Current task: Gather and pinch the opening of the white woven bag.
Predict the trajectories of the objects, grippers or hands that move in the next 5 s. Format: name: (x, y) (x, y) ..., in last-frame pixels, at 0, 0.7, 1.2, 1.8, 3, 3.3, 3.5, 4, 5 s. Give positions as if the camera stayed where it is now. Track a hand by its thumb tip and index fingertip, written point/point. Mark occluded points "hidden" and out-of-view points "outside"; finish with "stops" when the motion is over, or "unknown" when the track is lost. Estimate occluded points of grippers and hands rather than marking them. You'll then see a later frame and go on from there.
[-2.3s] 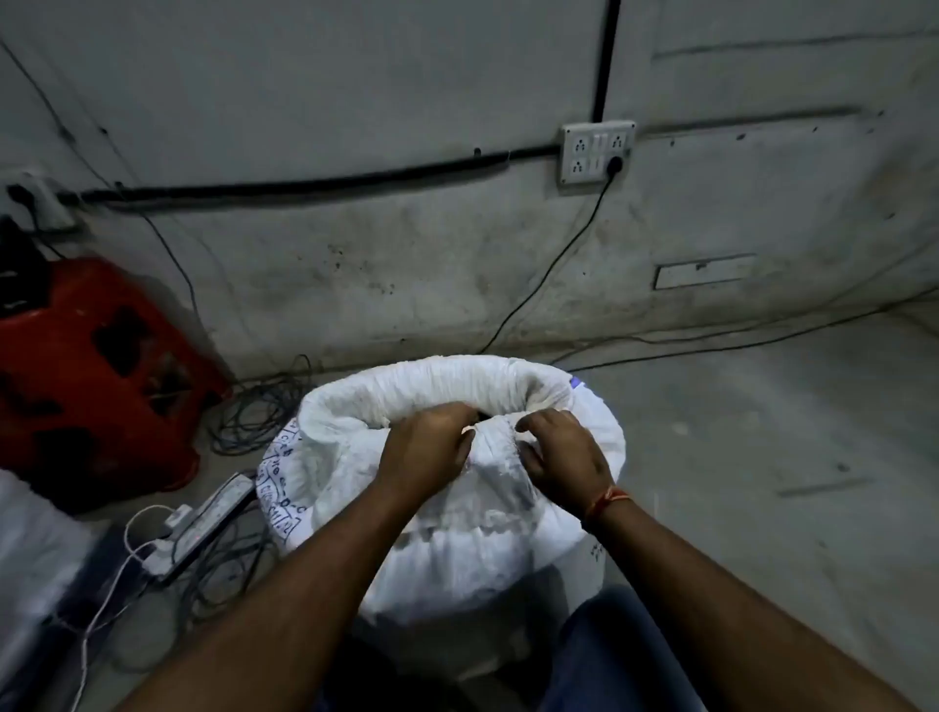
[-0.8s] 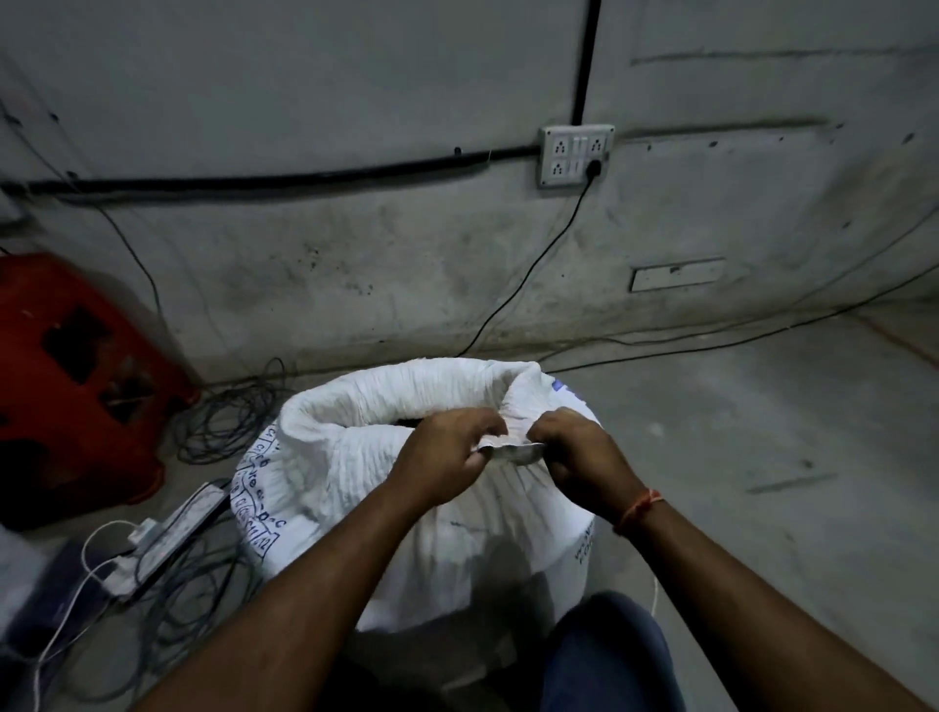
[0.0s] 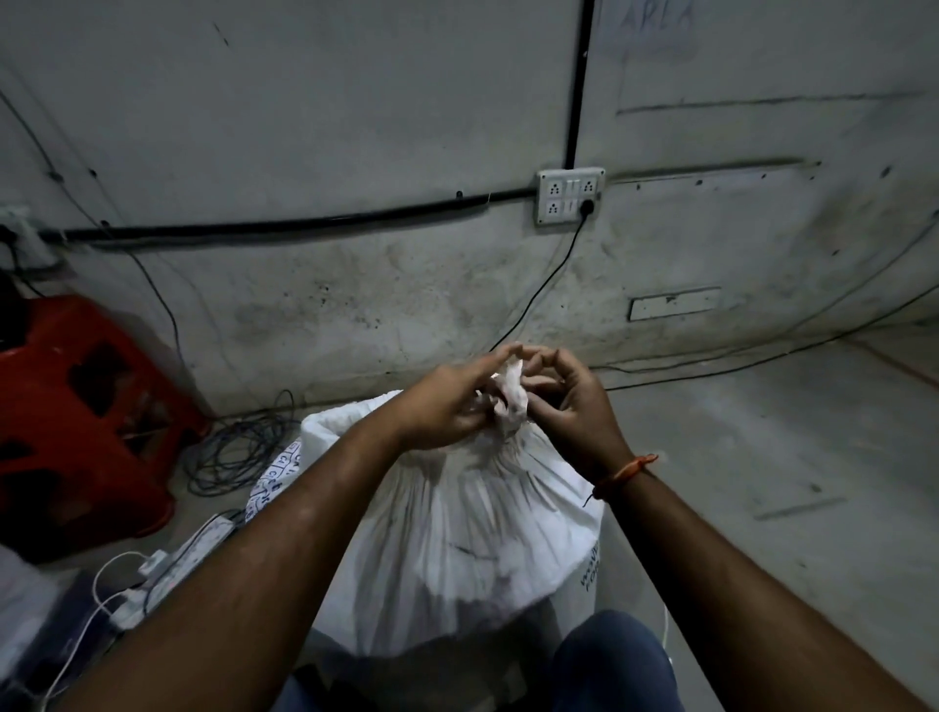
white woven bag: (448, 521) (460, 519) (466, 500) (457, 517) (458, 509) (456, 509) (455, 511) (453, 503) (443, 511)
left hand: (490, 410)/(515, 342) (485, 369)/(503, 357) (506, 350)/(537, 283) (468, 370)/(470, 357) (508, 337)/(505, 320) (477, 372)/(473, 364) (466, 366)/(459, 356) (479, 334)/(445, 354) (445, 382)/(431, 386)
right hand: (519, 394)/(529, 381) (501, 392)/(516, 351) (515, 322)/(503, 319) (584, 355)/(564, 347) (497, 356)/(499, 336) (523, 360)/(523, 351) (532, 363)/(535, 347) (497, 352)/(496, 339) (495, 362)/(498, 350)

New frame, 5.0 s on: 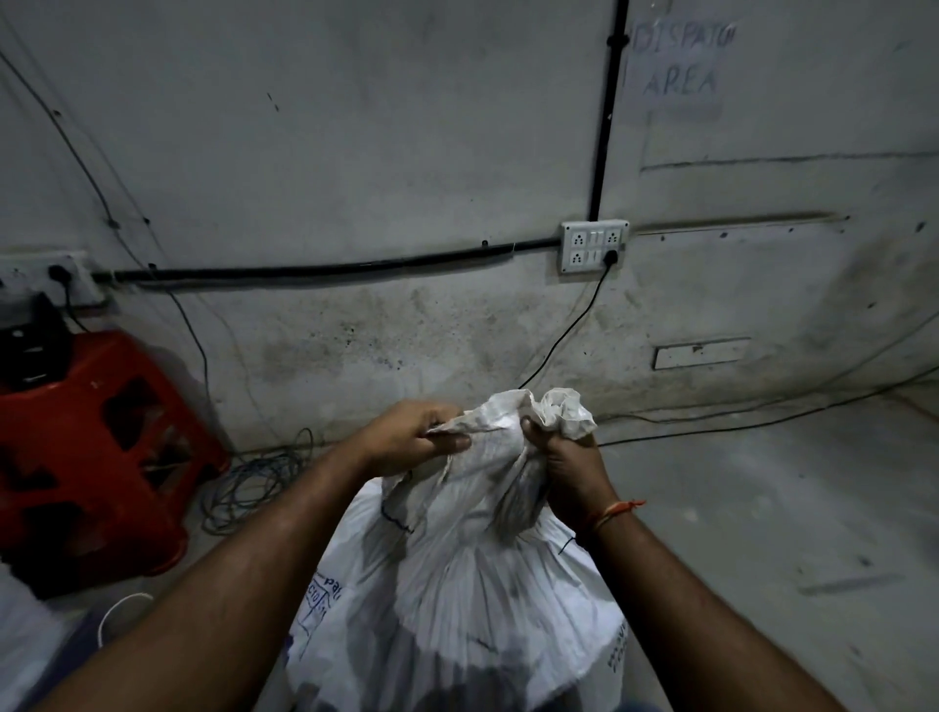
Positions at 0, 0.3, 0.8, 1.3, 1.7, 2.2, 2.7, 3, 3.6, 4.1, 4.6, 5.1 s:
white woven bag: (462, 584) (466, 574) (447, 574) (442, 572) (444, 573) (453, 574) (453, 572) (449, 565) (437, 566) (434, 534) stops
left hand: (469, 443)/(455, 447) (487, 400)/(461, 418) (400, 432)/(406, 414) (354, 417)/(359, 420) (449, 378)/(413, 398) (435, 454)/(473, 441) (441, 461)/(464, 447) (448, 444)/(451, 435) (427, 436)/(406, 440) (455, 394)/(448, 397) (428, 390)/(409, 397) (431, 405)/(436, 391)
right hand: (521, 423)/(523, 410) (466, 437)/(472, 406) (481, 430)/(488, 410) (493, 422)/(494, 408) (470, 405)/(465, 399) (488, 426)/(479, 422) (491, 431)/(480, 430) (493, 413)/(490, 413) (487, 401)/(489, 396) (446, 419)/(459, 400) (458, 426)/(457, 410) (430, 411)/(443, 393)

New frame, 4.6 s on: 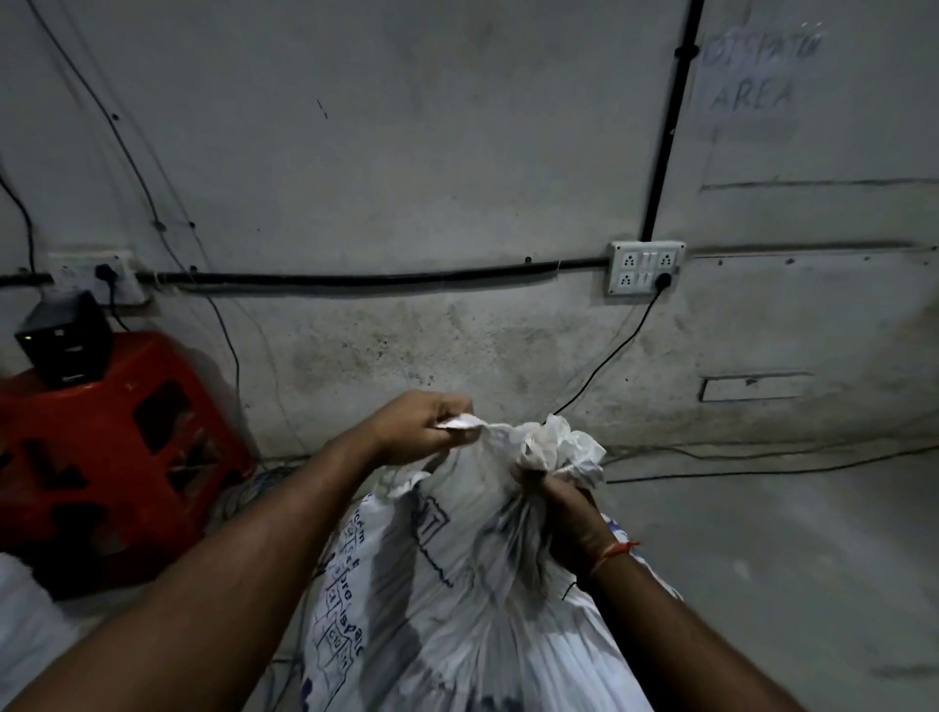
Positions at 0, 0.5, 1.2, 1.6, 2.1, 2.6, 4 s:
white woven bag: (469, 599) (472, 598) (467, 599) (465, 611) (472, 603) (467, 591) (491, 584)
left hand: (477, 432)/(454, 438) (478, 448)/(485, 432) (430, 428)/(430, 421) (400, 417)/(399, 432) (450, 431)/(456, 435) (411, 407)/(402, 406) (504, 599)/(458, 518)
right hand: (508, 475)/(506, 454) (479, 457)/(492, 434) (503, 472)/(504, 457) (506, 470)/(509, 455) (465, 471)/(469, 441) (466, 433)/(484, 419) (469, 556)/(474, 535)

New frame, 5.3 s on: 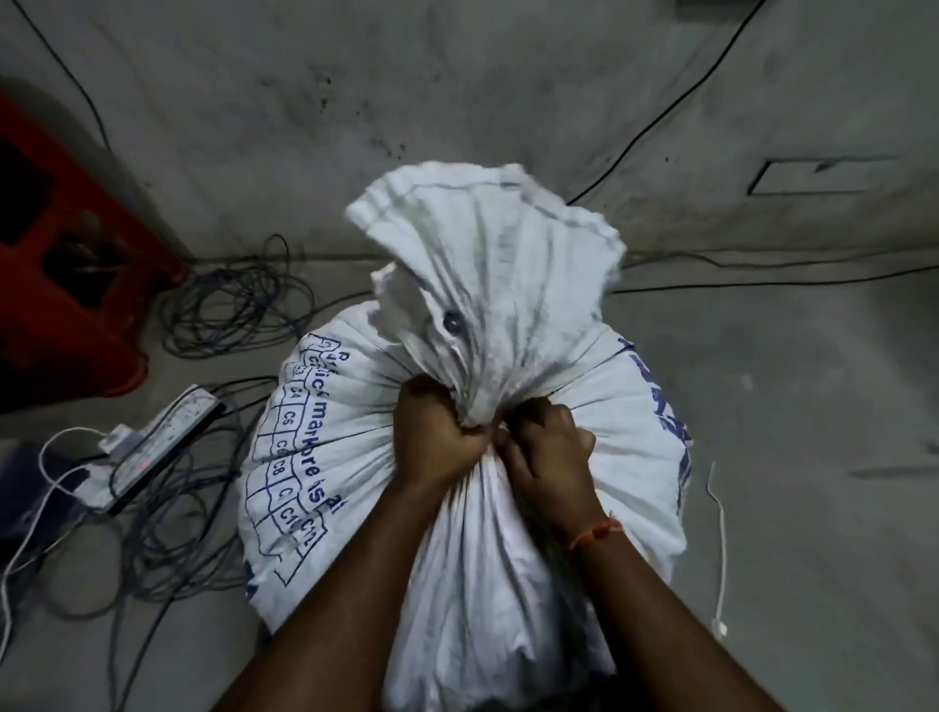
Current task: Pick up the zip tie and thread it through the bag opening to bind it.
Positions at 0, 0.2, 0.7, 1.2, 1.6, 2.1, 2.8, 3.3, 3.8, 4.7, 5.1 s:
white woven bag: (472, 477) (472, 475) (468, 467) (472, 460) (477, 452) (472, 446) (457, 462) (455, 466) (463, 436) stops
left hand: (502, 404)/(470, 396) (504, 399)/(477, 373) (485, 350)/(494, 363) (498, 337)/(489, 357) (505, 350)/(485, 357) (496, 333)/(478, 346) (481, 358)/(453, 362) (489, 373)/(433, 371) (512, 417)/(478, 373) (765, 513)/(775, 523) (719, 524)/(723, 538)
right hand: (501, 436)/(498, 424) (512, 441)/(516, 427) (492, 384)/(494, 380) (510, 416)/(523, 400) (507, 424)/(510, 407) (489, 399)/(491, 373) (476, 418)/(483, 425) (479, 428)/(482, 427) (556, 398)/(553, 369) (795, 569)/(794, 550) (707, 592)/(717, 584)

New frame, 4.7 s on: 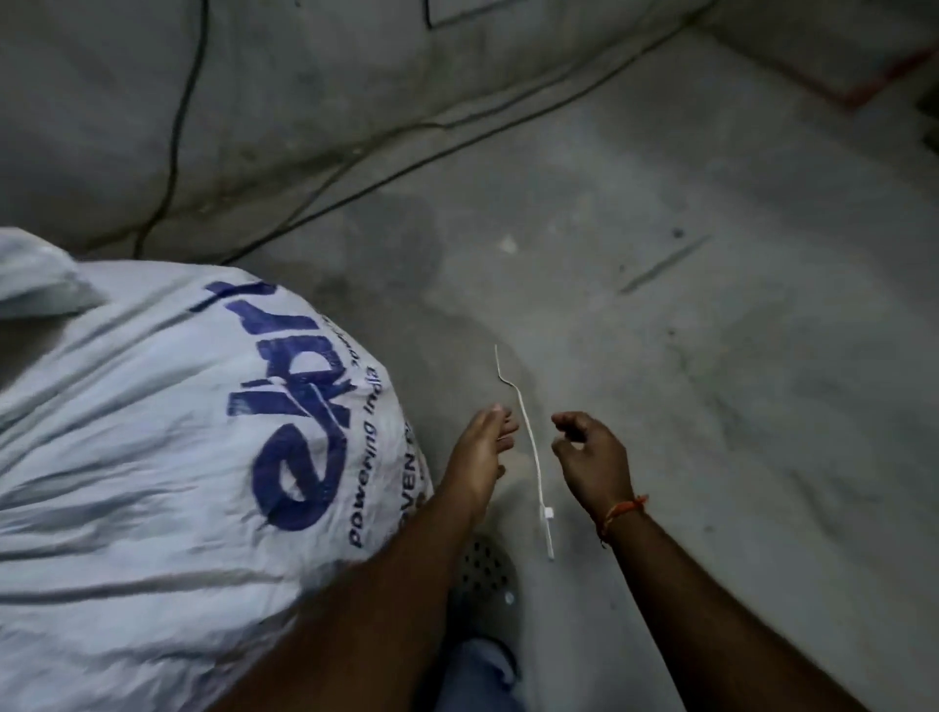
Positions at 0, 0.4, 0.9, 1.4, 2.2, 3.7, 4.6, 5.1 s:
white woven bag: (169, 470) (169, 470) (169, 470) (169, 470) (155, 527) (13, 588) outside outside
white zip tie: (536, 452) (536, 451) (501, 366) (93, 270) outside hidden outside outside
left hand: (498, 410)/(518, 411) (483, 434)/(499, 441) (484, 396)/(487, 391) (140, 315)/(129, 278) outside outside outside outside
right hand: (557, 446)/(554, 423) (518, 494)/(531, 474) (497, 433)/(495, 403) (132, 399)/(129, 349) outside outside outside outside

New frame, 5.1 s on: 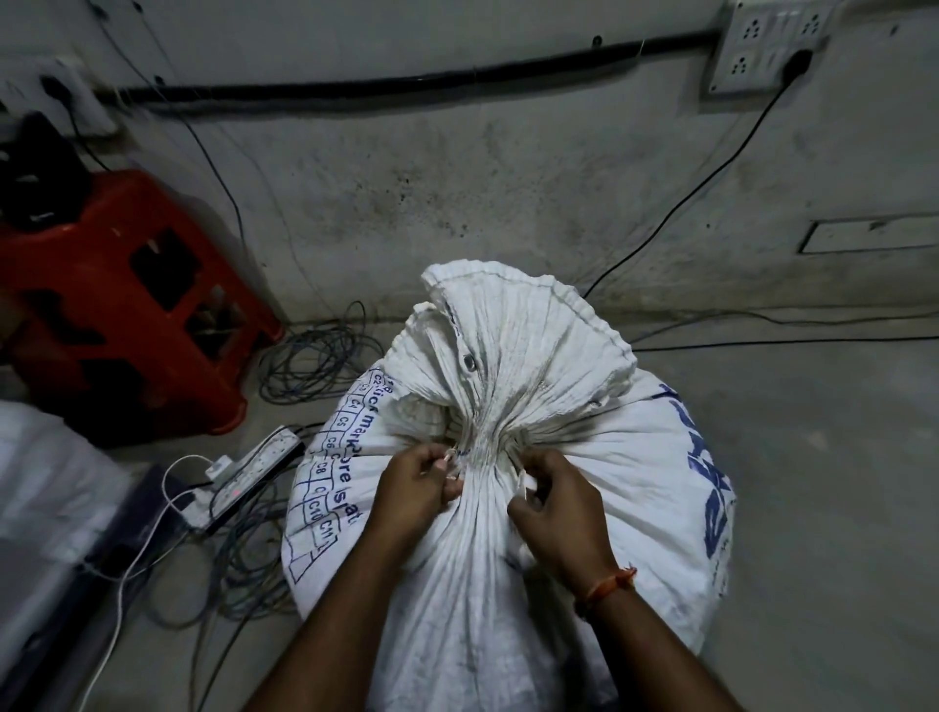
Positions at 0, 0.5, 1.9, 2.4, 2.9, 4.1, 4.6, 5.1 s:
white zip tie: (518, 473) (517, 473) (496, 477) (499, 475) (497, 474) stops
left hand: (442, 464)/(456, 464) (430, 464)/(436, 446) (435, 459)/(464, 466) (437, 459)/(467, 463) (437, 461)/(465, 466) (457, 477)/(474, 468) (443, 437)/(446, 418) (430, 418)/(427, 422)
right hand: (520, 503)/(517, 458) (512, 502)/(516, 455) (517, 514)/(507, 454) (521, 515)/(511, 454) (512, 510)/(510, 452) (504, 489)/(506, 487) (515, 494)/(514, 492) (516, 495)/(512, 493)

